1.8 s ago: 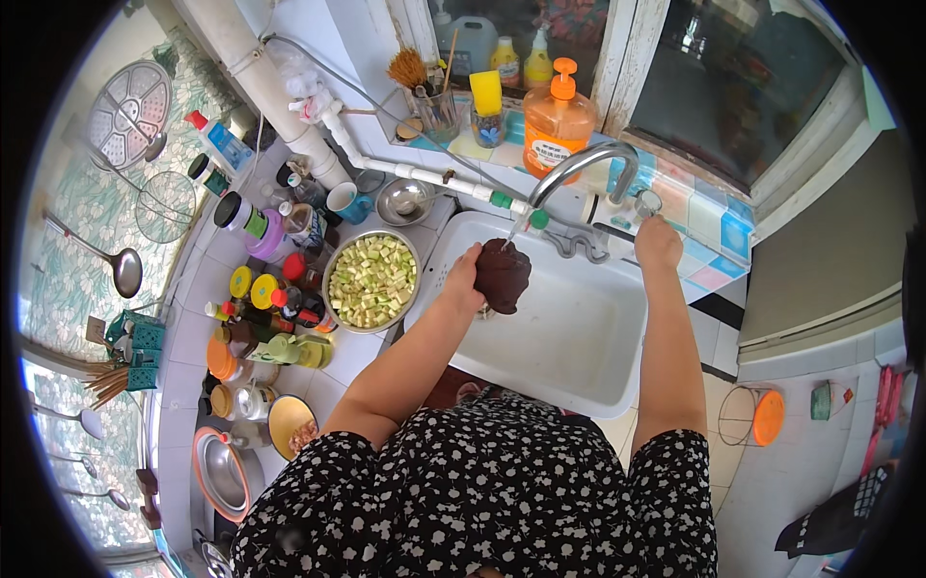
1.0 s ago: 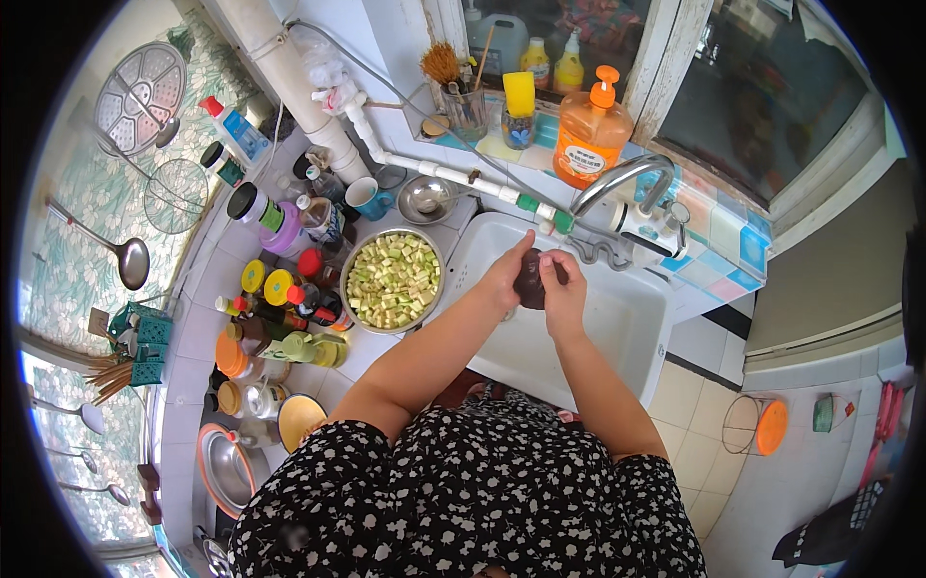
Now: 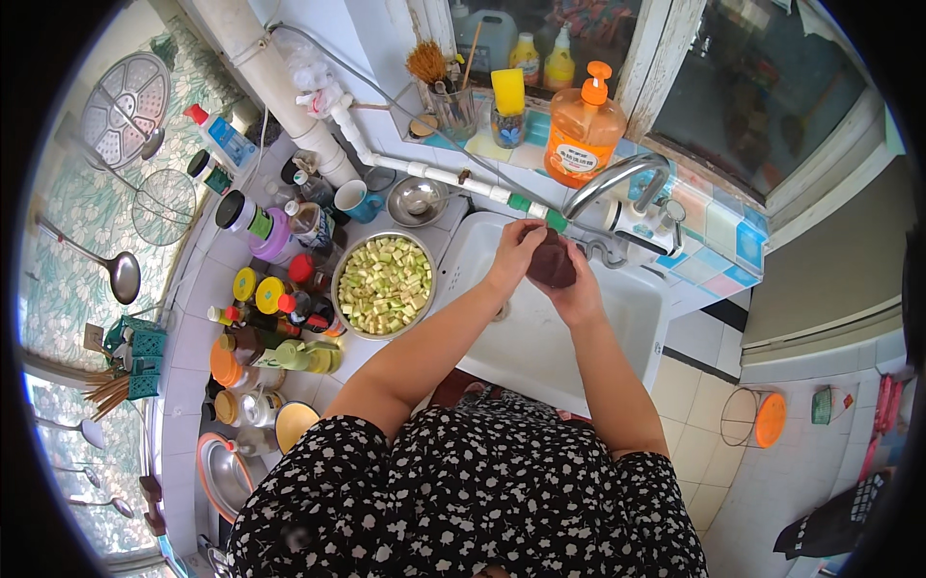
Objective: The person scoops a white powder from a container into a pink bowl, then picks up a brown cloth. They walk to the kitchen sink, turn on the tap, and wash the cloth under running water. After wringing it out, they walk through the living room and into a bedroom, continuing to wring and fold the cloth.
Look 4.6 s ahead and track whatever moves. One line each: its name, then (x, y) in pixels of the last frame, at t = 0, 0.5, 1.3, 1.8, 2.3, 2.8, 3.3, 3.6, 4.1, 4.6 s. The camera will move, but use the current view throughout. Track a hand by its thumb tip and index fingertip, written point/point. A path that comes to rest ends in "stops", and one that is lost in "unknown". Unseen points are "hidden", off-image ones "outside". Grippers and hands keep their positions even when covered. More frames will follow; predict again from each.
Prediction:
brown cloth: (550, 260) (552, 263) (547, 259) (565, 249) (545, 288) (548, 246) (543, 255) (509, 263) (521, 291) (538, 276)
left hand: (543, 229)/(542, 218) (552, 221)/(551, 231) (538, 215)/(550, 227) (541, 251)/(546, 225) (542, 219)/(551, 223) (531, 206)/(557, 212) (521, 211)/(551, 209) (482, 214)/(501, 210) (524, 246)/(539, 251) (502, 236)/(503, 229)
right hand: (571, 245)/(555, 235) (571, 233)/(554, 235) (575, 236)/(567, 231) (597, 243)/(601, 233) (665, 235)/(677, 216) (687, 231)/(696, 219) (571, 269)/(546, 274) (550, 254)/(537, 251) (522, 252)/(531, 255) (578, 252)/(554, 250)

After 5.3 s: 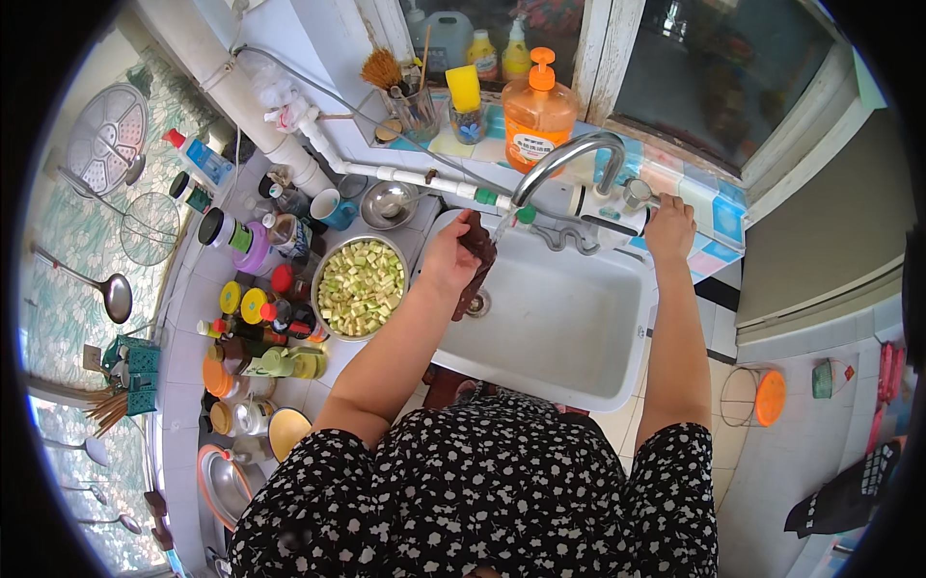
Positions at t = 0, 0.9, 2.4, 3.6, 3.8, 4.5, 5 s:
brown cloth: (476, 260) (513, 269) (522, 276) (514, 273) (516, 265) (525, 262) (519, 278)
left hand: (467, 228)/(470, 212) (484, 224)/(494, 202) (518, 242)/(535, 254) (516, 245)/(526, 237) (524, 268)/(517, 232) (530, 256)/(524, 246) (515, 273)/(514, 253)
right hand: (655, 212)/(664, 200) (552, 267)/(525, 269) (528, 260)/(530, 253) (525, 253)/(523, 249) (534, 235)/(527, 231) (529, 246)/(512, 244) (532, 263)/(520, 257)

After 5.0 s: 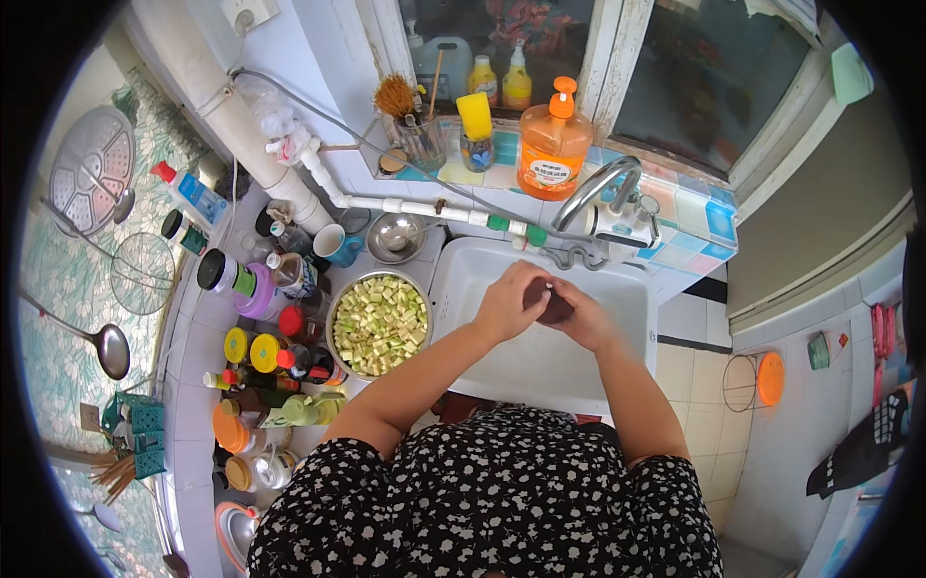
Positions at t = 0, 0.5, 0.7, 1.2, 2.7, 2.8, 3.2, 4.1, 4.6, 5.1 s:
brown cloth: (547, 301) (607, 319) (680, 339) (790, 425) (783, 154) (780, 149) (729, 104) (699, 31) (662, 5) outside
left hand: (544, 296)/(542, 277) (597, 259)/(612, 277) (664, 254)/(680, 278) (821, 382)/(819, 394) (756, 131)/(751, 126) (755, 128)/(750, 123) (698, 69)/(694, 72) (690, 21)/(691, 23) outside outside
right hand: (557, 285)/(542, 280) (639, 339)/(632, 328) (728, 359)/(723, 344) (813, 442)/(801, 409) (805, 168)/(801, 161) (802, 163)/(799, 155) (751, 100)/(751, 104) (697, 26)/(694, 26) (682, 10)/(681, 10) outside

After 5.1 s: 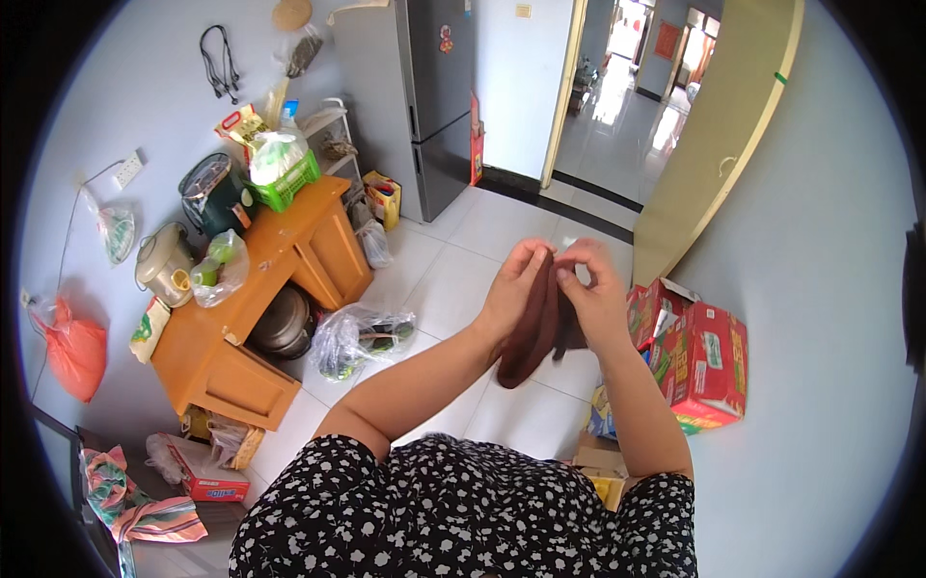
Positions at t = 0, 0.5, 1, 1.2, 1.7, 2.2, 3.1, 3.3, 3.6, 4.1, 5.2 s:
brown cloth: (538, 321) (599, 178) (602, 131) (622, 128) (614, 98) (629, 84) (643, 76) (649, 79) (636, 74) (600, 64) (550, 44)
left hand: (539, 251)/(550, 251) (586, 182)/(579, 159) (594, 118)/(604, 126) (613, 111)/(621, 116) (609, 82)/(609, 90) (625, 86)/(628, 90) (643, 76)/(645, 78) (647, 76)/(650, 79) (629, 70)/(631, 74) (593, 62)/(593, 62) (557, 44)/(551, 45)
right hand: (556, 277)/(557, 256) (605, 147)/(607, 152) (613, 116)/(613, 118) (622, 104)/(623, 109) (631, 94)/(623, 96) (635, 73)/(633, 76) (641, 73)/(643, 73) (650, 74)/(652, 76) (638, 71)/(638, 71) (599, 58)/(597, 60) (543, 35)/(532, 26)

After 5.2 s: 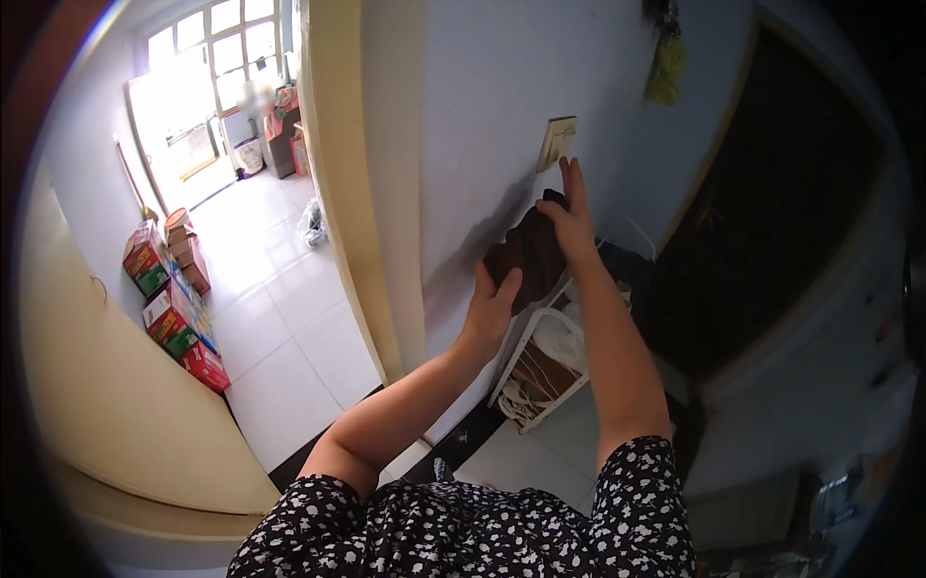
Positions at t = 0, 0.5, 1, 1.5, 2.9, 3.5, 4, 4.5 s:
brown cloth: (528, 254) (509, 304) (571, 450) outside hidden hidden hidden hidden
left hand: (516, 267)/(502, 247) (480, 277)/(499, 276) (575, 435)/(590, 450) outside unknown
right hand: (541, 203)/(570, 160) (541, 289)/(548, 282) (567, 459)/(575, 462) outside unknown

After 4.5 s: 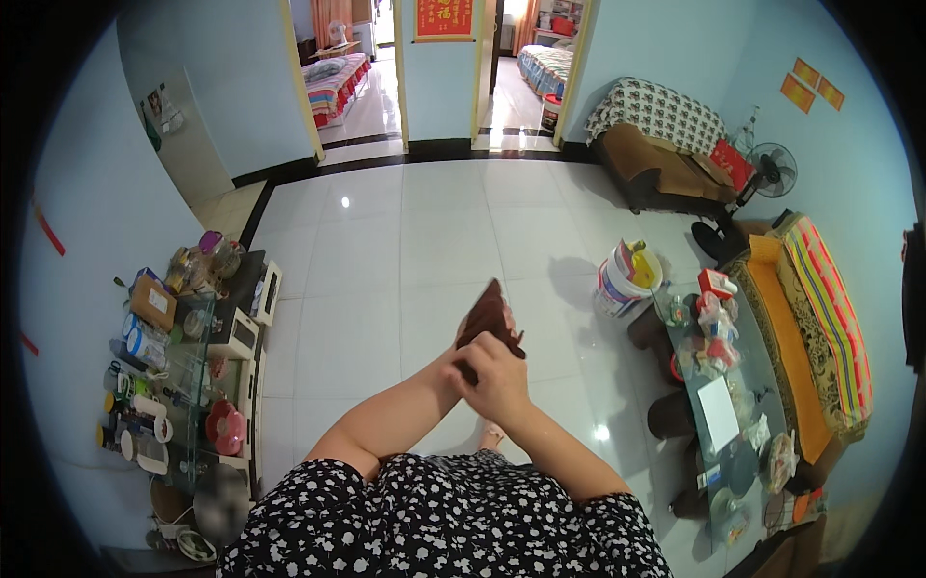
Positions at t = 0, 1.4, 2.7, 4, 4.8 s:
brown cloth: (488, 325) (505, 97) (521, 53) (521, 40) (535, 40)
left hand: (483, 290)/(491, 302) (500, 93)/(506, 95) (517, 52)/(522, 53) (520, 39)/(525, 44) (534, 40)/(539, 42)
right hand: (461, 357)/(469, 350) (505, 81)/(508, 85) (520, 45)/(523, 48) (513, 34)/(515, 35) (537, 34)/(537, 35)

